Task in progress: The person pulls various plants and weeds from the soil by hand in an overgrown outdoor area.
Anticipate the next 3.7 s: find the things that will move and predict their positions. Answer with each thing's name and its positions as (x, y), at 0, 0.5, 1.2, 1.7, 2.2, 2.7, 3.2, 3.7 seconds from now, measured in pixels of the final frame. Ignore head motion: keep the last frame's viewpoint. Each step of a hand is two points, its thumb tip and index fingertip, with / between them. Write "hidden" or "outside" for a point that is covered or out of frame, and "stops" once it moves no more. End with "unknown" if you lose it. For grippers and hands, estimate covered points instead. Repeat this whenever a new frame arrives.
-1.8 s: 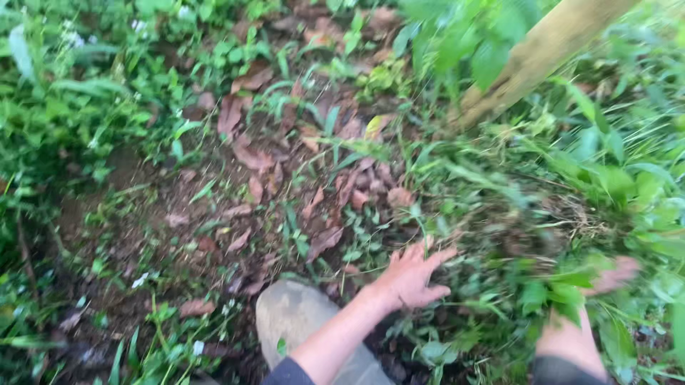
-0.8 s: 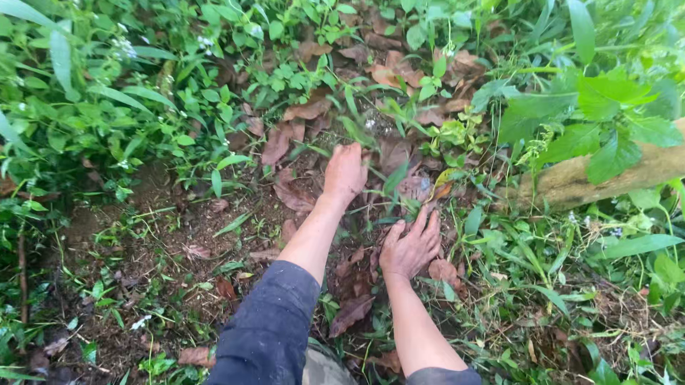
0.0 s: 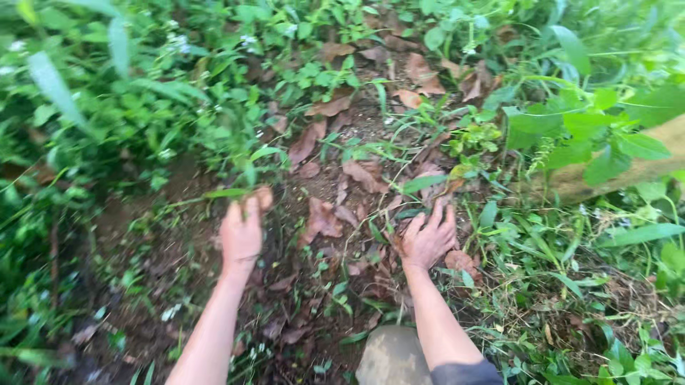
handful of grass and dead leaves: (433, 118) (443, 106) (394, 114) (379, 98) (508, 68) (460, 83) (449, 76) (379, 154)
left hand: (250, 200)/(247, 197) (303, 119)/(290, 118) (306, 119)/(293, 121) (308, 121)/(295, 118) (308, 126)/(292, 122) (308, 130)/(292, 127) stops
right hand: (423, 214)/(445, 199) (447, 132)/(461, 117) (448, 92)/(457, 57) (428, 109)/(431, 96) (486, 88)/(496, 89) (463, 103)/(465, 88) (445, 89)/(453, 80) (402, 179)/(406, 171)

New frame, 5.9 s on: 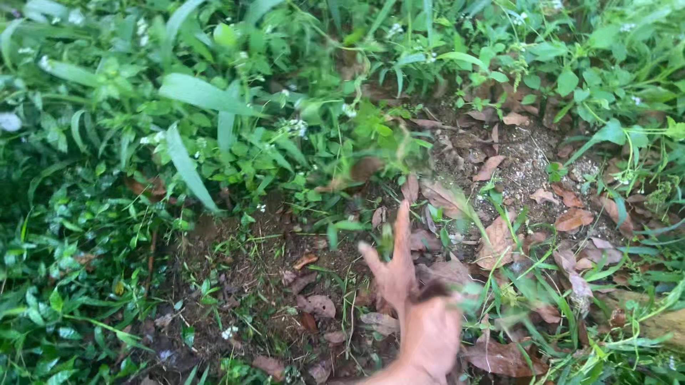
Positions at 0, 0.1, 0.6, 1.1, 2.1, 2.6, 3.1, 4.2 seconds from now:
handful of thin weed stems: (471, 289) (477, 246) (513, 228) (526, 256) hidden hidden hidden hidden
bunch of broad grass and flowering weeds: (230, 134) (230, 134) (230, 134) (230, 134) (230, 134) (230, 134) (230, 134) (217, 153)
left hand: (439, 263)/(416, 220) (440, 254)/(399, 225) (492, 231)/(485, 214) (385, 140)/(381, 131) (294, 189)/(297, 173) (288, 193)/(284, 187) (294, 188)/(289, 182) (241, 192)/(238, 176)
right hand: (384, 245)/(405, 211) (378, 250)/(394, 219) (392, 266)/(414, 233) (416, 210)/(438, 194) (412, 206)/(433, 188) (392, 152)/(425, 127) (399, 127)/(402, 128) (272, 178)/(268, 164)

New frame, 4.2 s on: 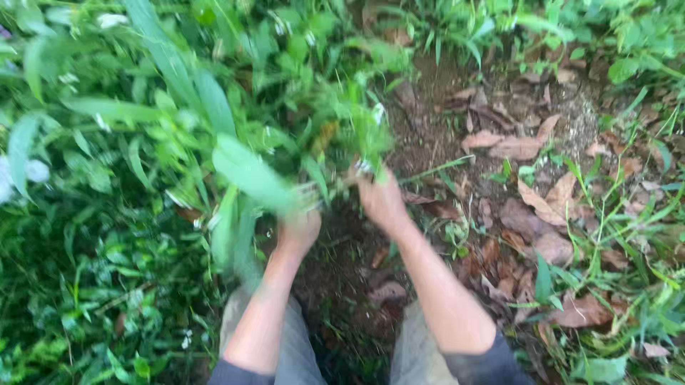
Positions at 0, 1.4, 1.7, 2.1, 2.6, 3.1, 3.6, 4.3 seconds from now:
bunch of broad grass and flowering weeds: (289, 166) (253, 147) (259, 149) (268, 150) (251, 222) (554, 216) (508, 198) (470, 167)
tuft of curved grass blades: hidden hidden hidden hidden (287, 122) (273, 142) (461, 227) hidden
handful of small-leaved weeds: hidden hidden hidden hidden hidden hidden (252, 212) (267, 160)
left hand: (311, 201)/(304, 185) (301, 168)/(294, 159) (302, 164)/(294, 156) (307, 162)/(300, 157) (309, 158)/(301, 158) (302, 164)/(297, 177) (500, 241)/(489, 230) (288, 187)/(263, 143)
right hand: (357, 183)/(349, 169) (370, 181)/(365, 161) (354, 173)/(349, 139) (356, 183)/(363, 170) (333, 249)/(334, 231) (521, 247)/(523, 240) (491, 219)/(478, 202) (474, 188)/(500, 182)

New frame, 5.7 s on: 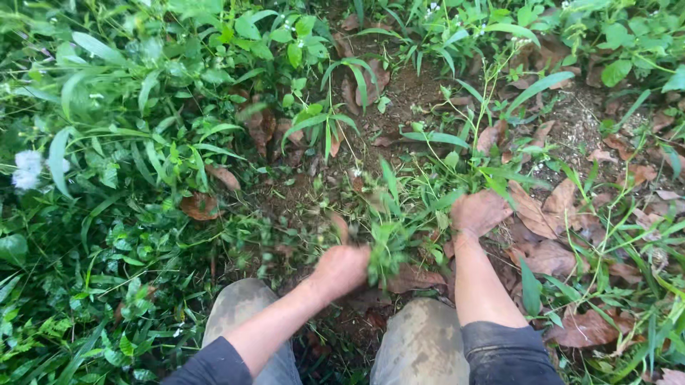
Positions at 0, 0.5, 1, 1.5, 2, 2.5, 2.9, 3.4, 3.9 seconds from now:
bunch of broad grass and flowering weeds: (471, 171) (469, 167) (464, 161) (458, 164) (461, 161) (472, 166) (465, 170) (468, 165) (472, 171)
handful of small-leaved weeds: (385, 241) (423, 210) (420, 196) stops
leafy weed clump with muddy roots: hidden (188, 179) (203, 176) (224, 193) (172, 192) (221, 100) (261, 196) (271, 99) (293, 82)
left hand: (356, 265)/(356, 262) (427, 256)/(424, 253) (240, 195)/(197, 197) (245, 222)/(236, 207) (191, 219)/(189, 212) (223, 138)/(233, 108) (243, 212)/(240, 213) (251, 120)/(251, 112) (274, 103)/(276, 81)
right hand: (469, 193)/(499, 183) (460, 188)/(501, 184) (458, 181)/(497, 178) (466, 180)/(499, 178) (469, 185)/(497, 180) (471, 186)/(506, 187) (463, 191)/(498, 184) (462, 189)/(497, 185) (464, 186)/(500, 192)

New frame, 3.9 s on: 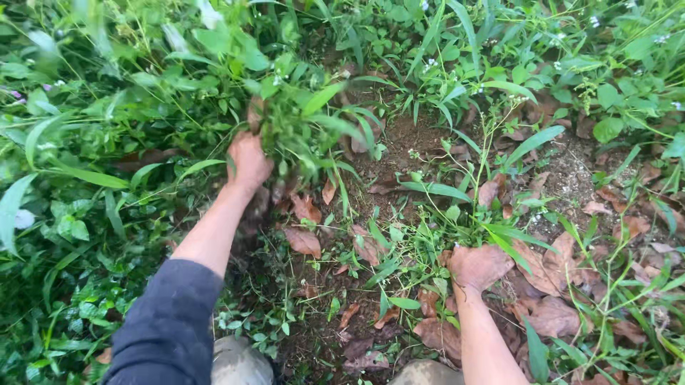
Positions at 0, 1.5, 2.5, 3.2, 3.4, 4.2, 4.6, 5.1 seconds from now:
bunch of broad grass and flowering weeds: (471, 219) (500, 225) outside outside (599, 369) (599, 326) stops
leafy weed clump with muddy roots: (289, 128) (458, 216) hidden hidden hidden hidden hidden hidden
bunch of grass and leafy stems: hidden hidden hidden hidden (365, 268) (338, 212) (386, 112) (369, 188)
left hand: (268, 148)/(270, 126) (471, 256)/(463, 235) outside (343, 287)/(340, 277) (318, 311)/(301, 258) (314, 230)/(320, 232) (399, 147)/(368, 131) (343, 170)/(335, 180)
right hand: (463, 235)/(499, 242) (502, 275)/(490, 275) outside outside outside (443, 237)/(452, 222) (455, 228)/(465, 212) (458, 226)/(466, 210)

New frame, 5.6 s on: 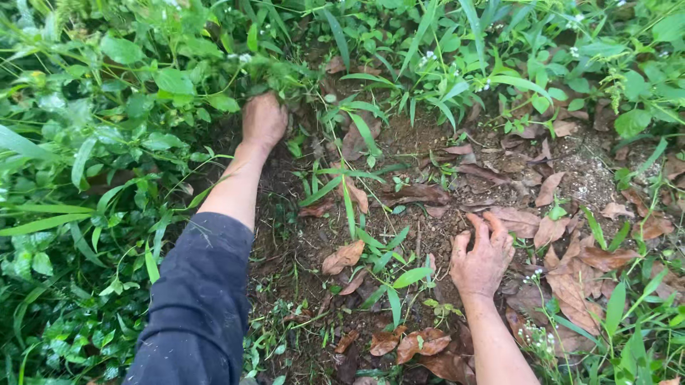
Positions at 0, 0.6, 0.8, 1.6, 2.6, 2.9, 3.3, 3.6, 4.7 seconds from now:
bunch of grass and leafy stems: (273, 83) (320, 69) (312, 53) (343, 209) (239, 220) (240, 213) (257, 214) (642, 317) hidden
small leafy weed tuft: hidden hidden hidden hidden (358, 158) (299, 159) (334, 202) hidden hidden
left hand: (282, 105)/(279, 102) (306, 102)/(314, 75) (287, 78)/(285, 73) (329, 234)/(325, 247) (254, 244)/(253, 260) (256, 247)/(255, 260) (284, 246)/(280, 261) outside (405, 93)/(413, 60)
right hand: (465, 233)/(472, 216) (470, 231)/(477, 212) (471, 232)/(478, 214) (396, 318)/(430, 258) (352, 179)/(354, 171) (313, 184)/(324, 169) (333, 245)/(334, 232) (606, 384)/(661, 342) (552, 163)/(570, 152)

